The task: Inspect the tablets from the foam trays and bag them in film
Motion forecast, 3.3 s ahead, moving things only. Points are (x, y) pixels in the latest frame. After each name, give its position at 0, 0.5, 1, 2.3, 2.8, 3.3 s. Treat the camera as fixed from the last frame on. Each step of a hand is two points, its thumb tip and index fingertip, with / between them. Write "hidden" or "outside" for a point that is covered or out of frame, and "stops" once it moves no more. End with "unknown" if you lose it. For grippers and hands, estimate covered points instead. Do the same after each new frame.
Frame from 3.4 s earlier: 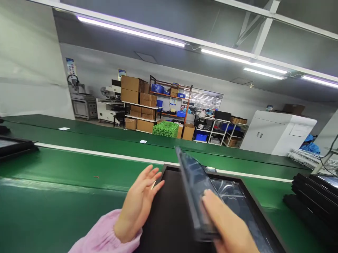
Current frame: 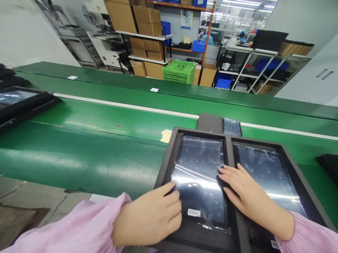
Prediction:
clear plastic film: (200, 179) (187, 168) (173, 155) hidden (211, 154) (211, 154)
clear plastic film: (267, 186) (267, 186) (267, 186) (267, 186) (283, 187) hidden
right hand: (229, 185)/(219, 179) (250, 169)/(243, 160) (229, 153)/(224, 150) (290, 159)/(279, 153) (285, 166)/(281, 171) outside/(327, 220)

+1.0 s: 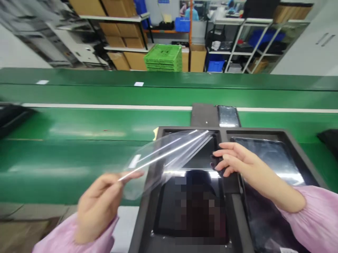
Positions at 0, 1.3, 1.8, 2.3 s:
clear plastic film: (161, 160) hidden (203, 157) (203, 157)
clear plastic film: (272, 190) (272, 190) (291, 184) hidden
right hand: (224, 153)/(219, 147) (297, 149)/(283, 142) (290, 156)/(285, 162) outside

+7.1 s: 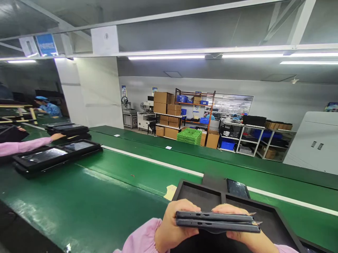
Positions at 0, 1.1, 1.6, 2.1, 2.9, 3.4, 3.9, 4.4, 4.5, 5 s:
black tablet with label: (215, 216) (205, 198) (210, 197) (210, 196) (202, 199) (201, 200) (202, 202) (202, 208) (203, 210) (209, 214)
black tablet with label: (218, 226) (222, 197) (215, 198) (215, 197) (207, 200) (207, 201) (207, 203) (209, 209) (210, 210) (216, 213)
clear plastic film: (215, 214) (204, 197) (205, 195) (206, 195) (200, 199) (199, 200) (200, 202) (199, 208) (199, 209) (204, 214)
left hand: (199, 233)/(199, 218) (194, 171)/(194, 173) unknown
right hand: (227, 233)/(215, 214) (216, 220)/(212, 188) (213, 217)/(213, 189) unknown

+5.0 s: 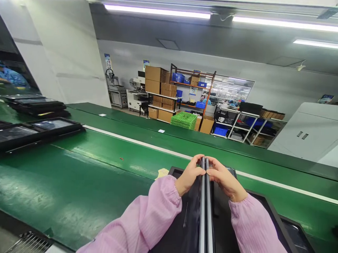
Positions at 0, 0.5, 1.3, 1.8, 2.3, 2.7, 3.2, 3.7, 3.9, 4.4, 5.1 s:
black tablet with label: (202, 207) (205, 210) (213, 212) (209, 197) (216, 194) (218, 195) (216, 196) (200, 168) (196, 168) (214, 189) (203, 188)
black tablet with label: (209, 207) (212, 210) (223, 215) (216, 200) (224, 197) (229, 198) (227, 200) (209, 165) (204, 163) (234, 194) (211, 187)
clear plastic film: (196, 207) (200, 210) (208, 211) (205, 196) (211, 193) (214, 194) (212, 194) (198, 169) (194, 169) (213, 189) (200, 187)
clear plastic film: hidden hidden hidden hidden hidden (233, 188) (229, 195) hidden hidden hidden hidden
left hand: (203, 172)/(205, 158) (205, 173)/(202, 160) (206, 164)/(218, 159) (210, 150)/(215, 155) (212, 150)/(217, 157) (214, 155)/(218, 161) (211, 148)/(213, 155) (188, 138)/(193, 145) (185, 137)/(190, 143) (202, 162)/(204, 165) (198, 159)/(206, 168)

